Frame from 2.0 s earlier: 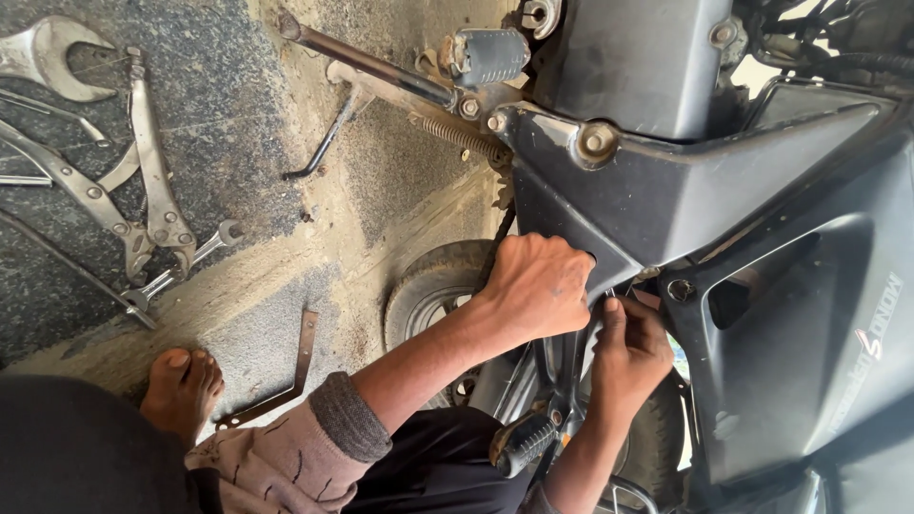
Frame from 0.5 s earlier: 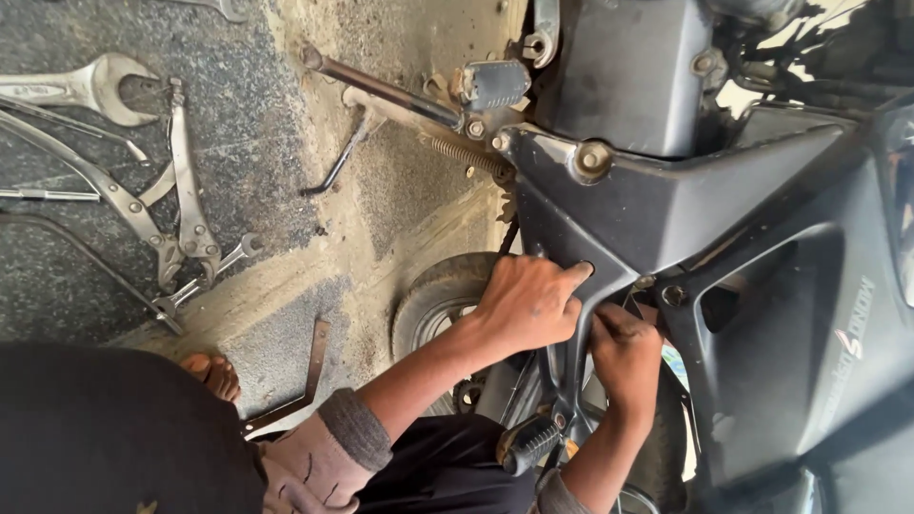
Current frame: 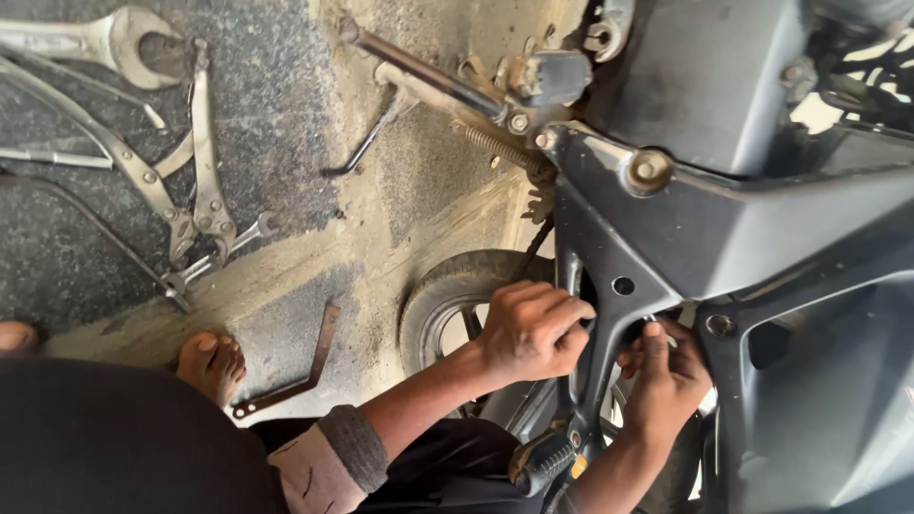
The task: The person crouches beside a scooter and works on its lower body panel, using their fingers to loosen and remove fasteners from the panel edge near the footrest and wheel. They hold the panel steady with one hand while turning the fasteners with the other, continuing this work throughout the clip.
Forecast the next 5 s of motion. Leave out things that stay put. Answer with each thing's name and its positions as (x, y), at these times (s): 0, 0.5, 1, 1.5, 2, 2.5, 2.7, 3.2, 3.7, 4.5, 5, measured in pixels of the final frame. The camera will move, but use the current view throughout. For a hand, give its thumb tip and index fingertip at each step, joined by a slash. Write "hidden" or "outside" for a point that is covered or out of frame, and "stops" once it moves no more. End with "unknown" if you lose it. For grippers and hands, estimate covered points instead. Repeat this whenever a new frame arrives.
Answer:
left hand: (571, 314)/(579, 315) (580, 322)/(603, 291) (596, 321)/(617, 275) (626, 339)/(595, 309) (587, 322)/(616, 286) (588, 314)/(603, 288) (589, 316)/(600, 293) (570, 290)/(588, 277) (577, 317)/(604, 293) (602, 297)/(609, 275) (592, 313)/(603, 277)
right hand: (651, 324)/(648, 320) (660, 319)/(659, 320) (657, 315)/(658, 315) (671, 314)/(664, 312) (670, 303)/(668, 315) (630, 316)/(627, 318) (625, 315)/(617, 316) (635, 321)/(640, 315) (659, 314)/(658, 320) (652, 301)/(642, 315) (653, 305)/(649, 308)

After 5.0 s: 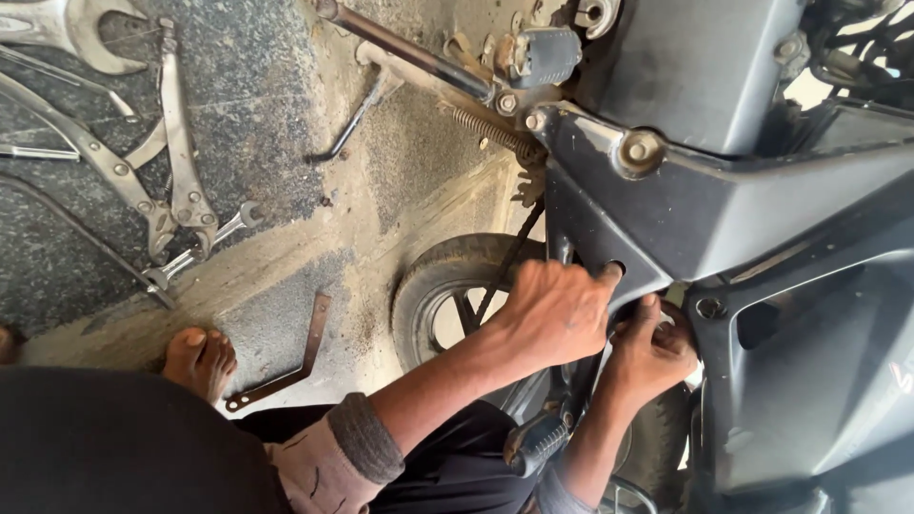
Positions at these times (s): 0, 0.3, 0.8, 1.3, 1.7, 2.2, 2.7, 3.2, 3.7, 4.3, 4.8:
small silver open-ended spanner: (661, 314) (665, 316) (671, 318) (671, 314) (656, 309) (666, 318) (674, 319) (664, 323) (657, 320) (655, 324) (644, 305)
left hand: (592, 305)/(601, 268) (592, 309)/(577, 304) (582, 318)/(606, 273) (553, 307)/(566, 300) (581, 317)/(604, 270) (592, 314)/(580, 310) (610, 331)/(595, 300) (548, 304)/(561, 287) (549, 310)/(567, 280) (576, 322)/(602, 264) (580, 300)/(579, 287)
right hand: (652, 294)/(647, 297) (655, 297)/(652, 301) (664, 298)/(654, 305) (661, 297)/(649, 316) (651, 301)/(633, 310) (653, 305)/(648, 314) (661, 299)/(648, 309) (656, 303)/(638, 312) (647, 297)/(631, 300) (643, 295)/(623, 317) (658, 306)/(622, 320)

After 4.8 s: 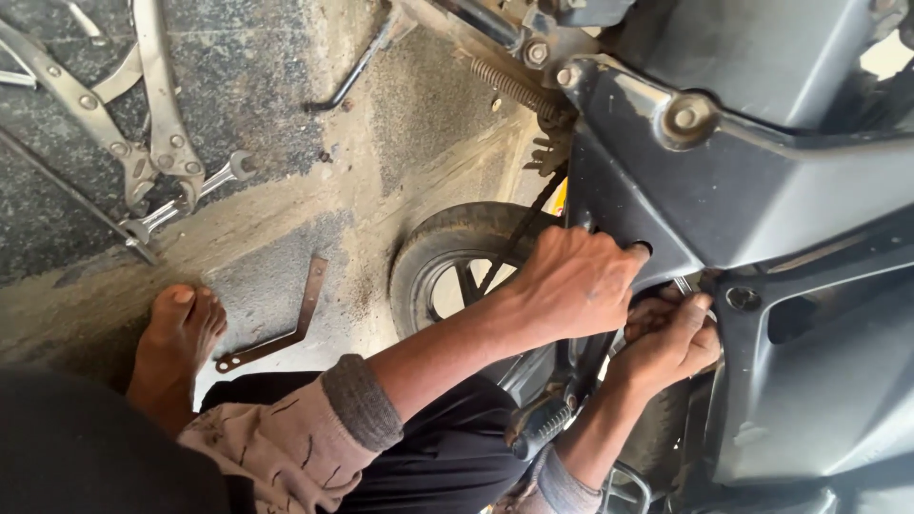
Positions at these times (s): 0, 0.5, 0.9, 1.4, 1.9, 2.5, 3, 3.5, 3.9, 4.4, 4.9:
small silver open-ended spanner: (687, 290) (663, 286) (670, 290) (678, 294) (667, 300) (680, 297) (690, 289) (676, 289) (681, 291) (676, 292) hidden
left hand: (617, 280)/(616, 266) (614, 276)/(605, 276) (607, 296)/(627, 257) (600, 282)/(619, 264) (595, 293)/(611, 271) (627, 304)/(636, 252) (620, 315)/(647, 251) (613, 316)/(643, 250) (619, 306)/(652, 249) (620, 296)/(649, 246) (593, 320)/(565, 264)
right hand: (705, 292)/(660, 304) (669, 291)/(635, 307) (702, 299)/(664, 299) (699, 306)/(666, 307) (669, 302)/(670, 293) (683, 299)/(679, 293) (703, 293)/(676, 316) (694, 294)/(655, 307) (678, 299)/(674, 299) (665, 312)/(693, 296) (661, 313)/(647, 308)

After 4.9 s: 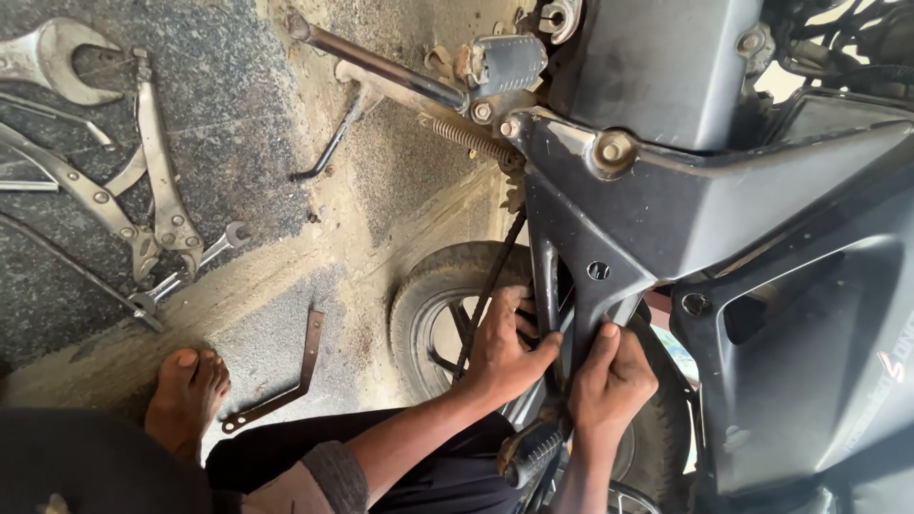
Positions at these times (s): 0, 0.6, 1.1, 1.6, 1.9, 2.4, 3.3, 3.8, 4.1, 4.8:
left hand: (556, 337)/(526, 288) (566, 346)/(560, 317) (572, 348)/(563, 318) (566, 340)/(559, 317) (562, 340)/(558, 314) (567, 329)/(564, 307) (574, 337)/(570, 356) (576, 339)/(571, 357) (571, 329)/(570, 352) (565, 322)/(568, 340)
right hand: (611, 324)/(601, 322) (610, 328)/(588, 349) (616, 341)/(602, 345) (606, 341)/(583, 340) (604, 338)/(583, 340) (603, 338)/(595, 338) (605, 336)/(599, 339) (574, 345)/(598, 326) (579, 346)/(594, 327) (594, 338)/(570, 357)

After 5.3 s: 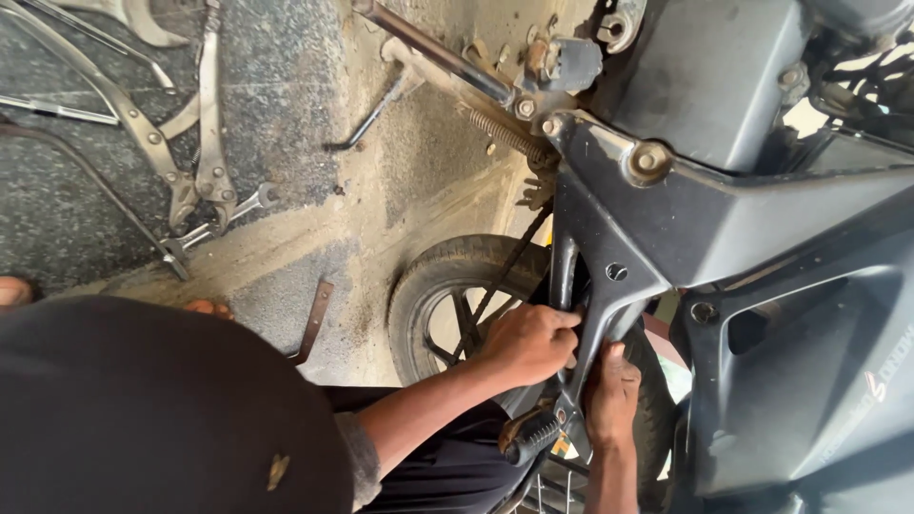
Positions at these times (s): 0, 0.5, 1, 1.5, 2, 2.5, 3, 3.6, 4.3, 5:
left hand: (565, 341)/(582, 323) (576, 317)/(568, 319) (583, 320)/(562, 303) (590, 319)/(549, 278) (575, 320)/(536, 275) (566, 321)/(543, 288) (568, 321)/(547, 313) (565, 309)/(544, 313) (570, 300)/(556, 302) (576, 304)/(558, 297)
right hand: (621, 344)/(585, 345) (613, 339)/(585, 336) (606, 329)/(634, 326) (598, 321)/(642, 289) (584, 313)/(621, 281) (589, 303)/(603, 295) (590, 298)/(618, 286) (603, 305)/(665, 304) (595, 313)/(607, 291) (595, 307)/(623, 280)

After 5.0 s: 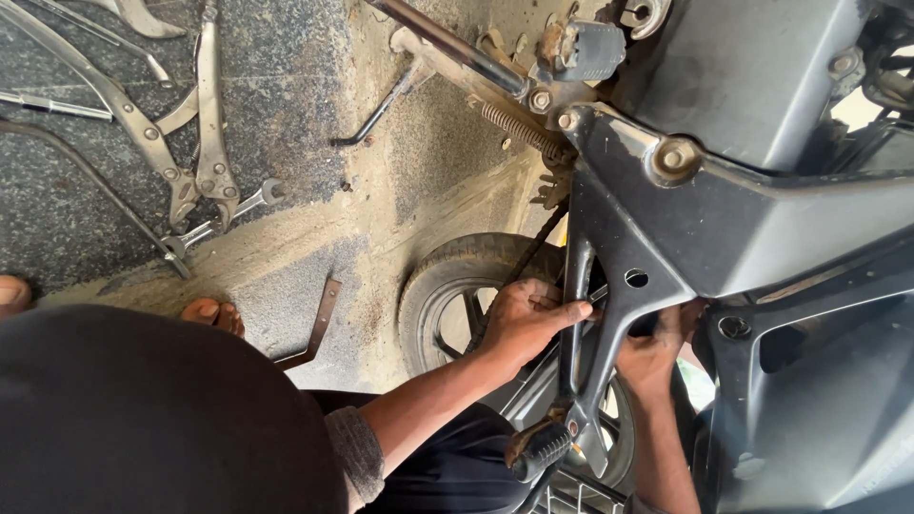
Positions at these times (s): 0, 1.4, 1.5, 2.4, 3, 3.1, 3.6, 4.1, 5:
left hand: (584, 309)/(566, 301) (582, 305)/(585, 301) (580, 307)/(583, 301) (584, 307)/(588, 307) (594, 313)/(592, 317) (594, 310)/(593, 312) (604, 322)/(630, 274) (617, 312)/(631, 277) (586, 323)/(607, 284)
right hand: (605, 312)/(635, 285) (602, 322)/(629, 298) (599, 325)/(623, 301) (598, 328)/(620, 307) (623, 326)/(638, 325) (610, 331)/(639, 326) (683, 327)/(674, 327) (709, 330)/(673, 330) (707, 325)/(663, 328)

